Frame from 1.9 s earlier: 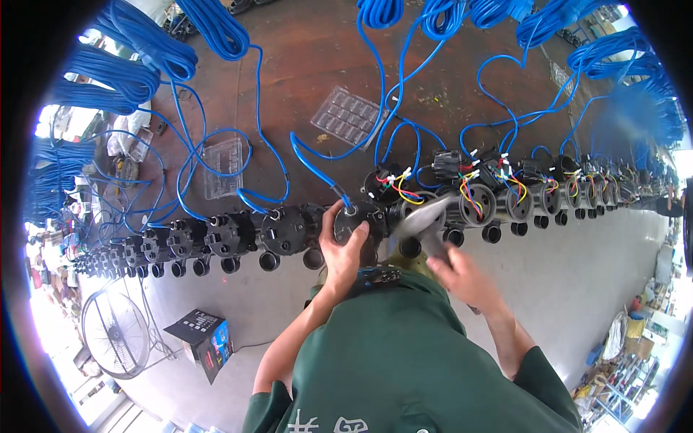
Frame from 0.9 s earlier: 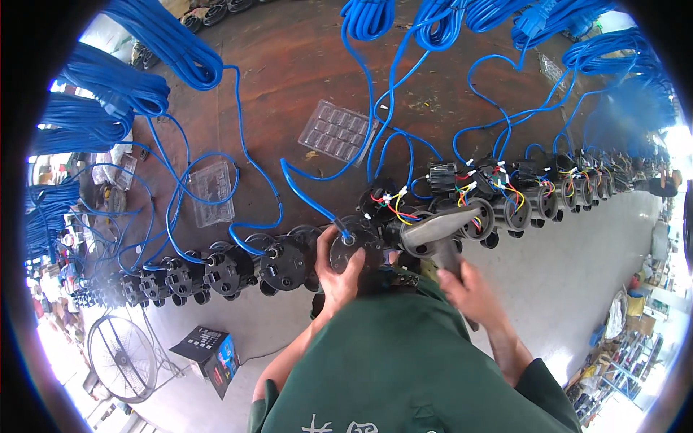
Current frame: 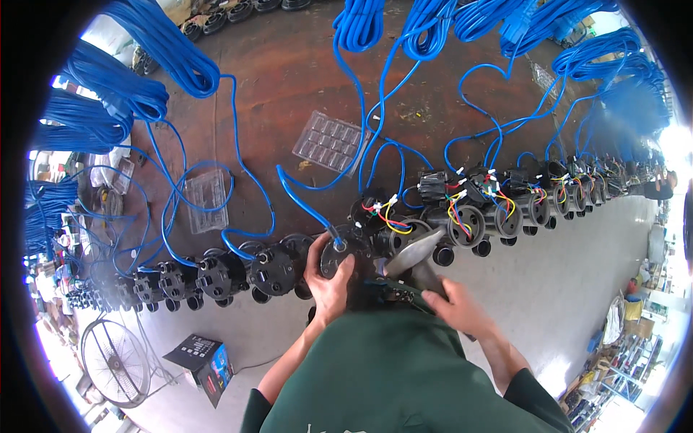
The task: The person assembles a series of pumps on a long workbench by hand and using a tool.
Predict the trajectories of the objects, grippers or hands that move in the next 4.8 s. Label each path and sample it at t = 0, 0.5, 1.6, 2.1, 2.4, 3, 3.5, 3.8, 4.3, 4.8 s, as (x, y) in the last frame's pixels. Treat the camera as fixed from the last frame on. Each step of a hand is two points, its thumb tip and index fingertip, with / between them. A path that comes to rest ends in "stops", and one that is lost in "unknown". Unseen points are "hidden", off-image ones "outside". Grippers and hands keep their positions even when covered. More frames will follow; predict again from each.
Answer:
steel hammer with dark handle: (416, 254) (444, 252) (423, 244) (408, 249) (390, 232) (384, 242) (369, 258) (346, 263) (463, 298) (408, 349)
left hand: (349, 257)/(332, 236) (365, 288)/(312, 245) (377, 269)/(336, 232) (379, 266)/(335, 232) (374, 265)/(333, 231) (373, 266)/(331, 231) (371, 268)/(332, 234) (372, 267)/(327, 230) (374, 279)/(358, 259) (375, 282)/(366, 261)
right hand: (424, 293)/(429, 293) (437, 284)/(449, 287) (425, 295)/(431, 275) (411, 304)/(418, 286) (417, 272)/(428, 261) (399, 296)/(415, 285) (374, 301)/(390, 290) (379, 305)/(391, 290) (431, 313)/(434, 304) (410, 316)/(415, 312)

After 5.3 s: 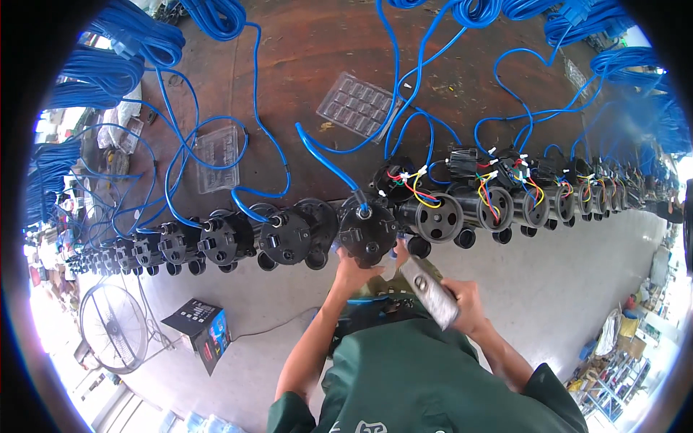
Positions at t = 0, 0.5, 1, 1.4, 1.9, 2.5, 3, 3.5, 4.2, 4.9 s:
steel hammer with dark handle: (430, 292) (457, 254) (531, 220) (529, 202) (549, 207) stops
black pump cap with blue cable: (394, 180) (394, 180) (394, 180) (368, 164) (443, 150) (470, 177) (476, 182) (447, 194) (449, 203) (438, 215)
left hand: (382, 268)/(372, 247) (379, 264)/(367, 240) (438, 269)/(425, 264) (370, 170)/(368, 160) (419, 155)/(423, 123) (439, 172)/(426, 161) (456, 200)/(441, 192) (434, 209)/(411, 177) (445, 225)/(424, 198) (450, 224)/(417, 195)
right hand: (433, 302)/(438, 294) (441, 280)/(446, 292) (541, 239)/(555, 232) (544, 220)/(552, 202) (508, 162)/(492, 160) (473, 128)/(445, 143) (467, 139)/(454, 158) (438, 155)/(443, 157) (448, 166)/(455, 162) (433, 191)/(443, 187)

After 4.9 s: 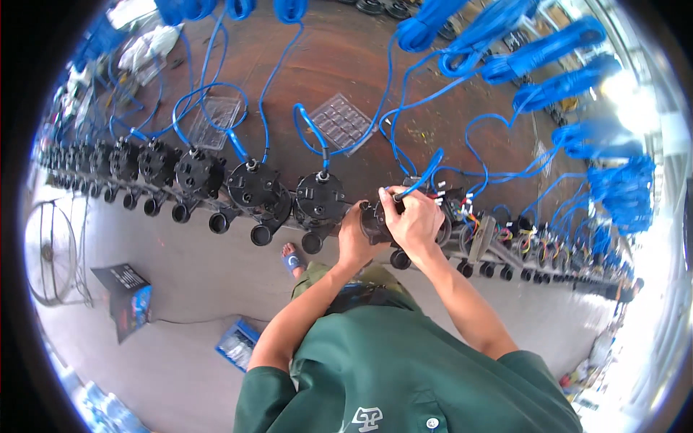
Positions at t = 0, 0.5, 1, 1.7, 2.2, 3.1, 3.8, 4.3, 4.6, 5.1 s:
steel hammer with dark handle: (483, 240) (483, 240) (483, 240) (452, 254) (470, 249) (484, 217) (387, 215) (441, 272) (441, 258) (414, 258)
black pump cap with blue cable: (382, 220) (381, 220) (391, 214) (395, 213) (394, 213) (389, 216) (384, 214) (390, 214) stops
left hand: (390, 239)/(368, 205) (350, 242)/(347, 205) (386, 223)/(376, 197) (388, 225)/(373, 197) (385, 226)/(370, 198) (400, 245)/(382, 194) (388, 232)/(378, 193) (368, 266)/(361, 240) (368, 264)/(362, 246) (368, 267)/(366, 247)
right hand: (383, 192)/(392, 193) (370, 201)/(386, 200) (494, 234)/(498, 219) (445, 274)/(444, 273) (453, 263)/(460, 239) (450, 238)/(450, 222) (391, 242)/(398, 242) (432, 281)/(426, 291) (429, 267)/(424, 284) (405, 272)/(405, 287)

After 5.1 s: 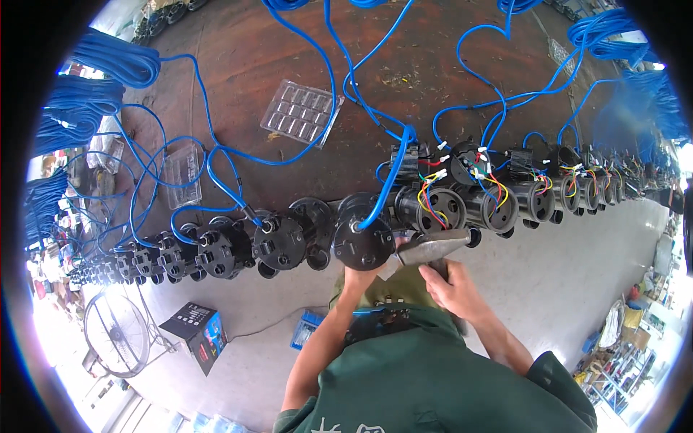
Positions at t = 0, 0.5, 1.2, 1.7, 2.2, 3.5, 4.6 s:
steel hammer with dark handle: (431, 249) (478, 268) (537, 196) (553, 200) stops
black pump cap with blue cable: (409, 161) (409, 161) (396, 159) (437, 171) (459, 164) (466, 180) (447, 203)
left hand: (390, 257)/(383, 236) (382, 252)/(367, 235) (397, 151)/(373, 145) (424, 190)/(421, 146) (452, 193)/(418, 156) (455, 204)/(435, 180) (458, 226)/(406, 185)
right hand: (422, 272)/(427, 285) (463, 290)/(469, 302) (547, 212)/(553, 192) (513, 167)/(489, 180) (461, 128)/(445, 136) (473, 136)/(464, 140) (455, 159)/(447, 164)

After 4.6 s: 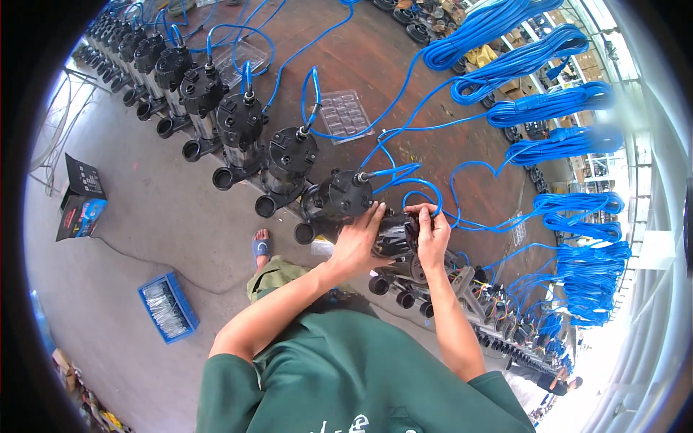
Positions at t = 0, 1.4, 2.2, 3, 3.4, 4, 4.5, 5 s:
steel hammer with dark handle: (462, 281) (462, 281) (462, 281) (462, 281) (459, 286) (448, 254) (468, 254) (410, 237)
black pump cap with blue cable: (396, 235) (376, 229) (381, 237) (381, 240) (379, 239) (386, 243) stops
left hand: (387, 262)/(380, 204) (377, 239)/(369, 205) (397, 243)/(388, 215) (397, 245)/(385, 215) (392, 244)/(389, 215) (384, 270)/(395, 216) (389, 266)/(395, 214) (391, 266)/(394, 215)
right hand: (424, 208)/(415, 210) (392, 217)/(391, 215) (374, 264)/(415, 236) (463, 307)/(476, 296) (464, 308)/(473, 299) (418, 284)/(425, 273) (441, 279)/(444, 277) (402, 263)/(408, 262)

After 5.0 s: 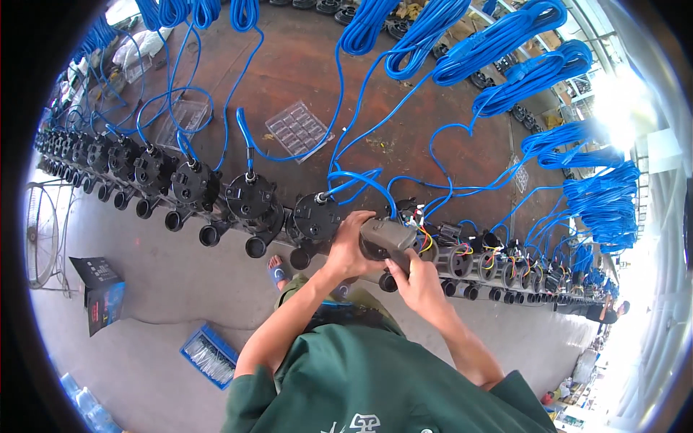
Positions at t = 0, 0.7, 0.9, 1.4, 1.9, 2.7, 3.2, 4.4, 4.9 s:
steel hammer with dark handle: (389, 237) (458, 245) (384, 237) (433, 274) (367, 298) (451, 264) (442, 274) (425, 279) (407, 271)
black pump cap with blue cable: (378, 238) (378, 238) (374, 238) (354, 250) stops
left hand: (387, 264)/(373, 215) (386, 262)/(371, 214) (383, 259)/(368, 209) (356, 285)/(342, 267) (350, 273)/(354, 261) (347, 282)/(345, 265) (346, 286)/(343, 268) (348, 282)/(346, 262) (341, 286)/(342, 263)
right hand: (392, 262)/(400, 257) (421, 271)/(426, 266) (393, 271)/(399, 271) (417, 307)/(425, 315) (381, 315)/(391, 306) (438, 289)/(426, 310) (430, 298)/(427, 318) (409, 309)/(411, 322) (398, 297)/(401, 315)

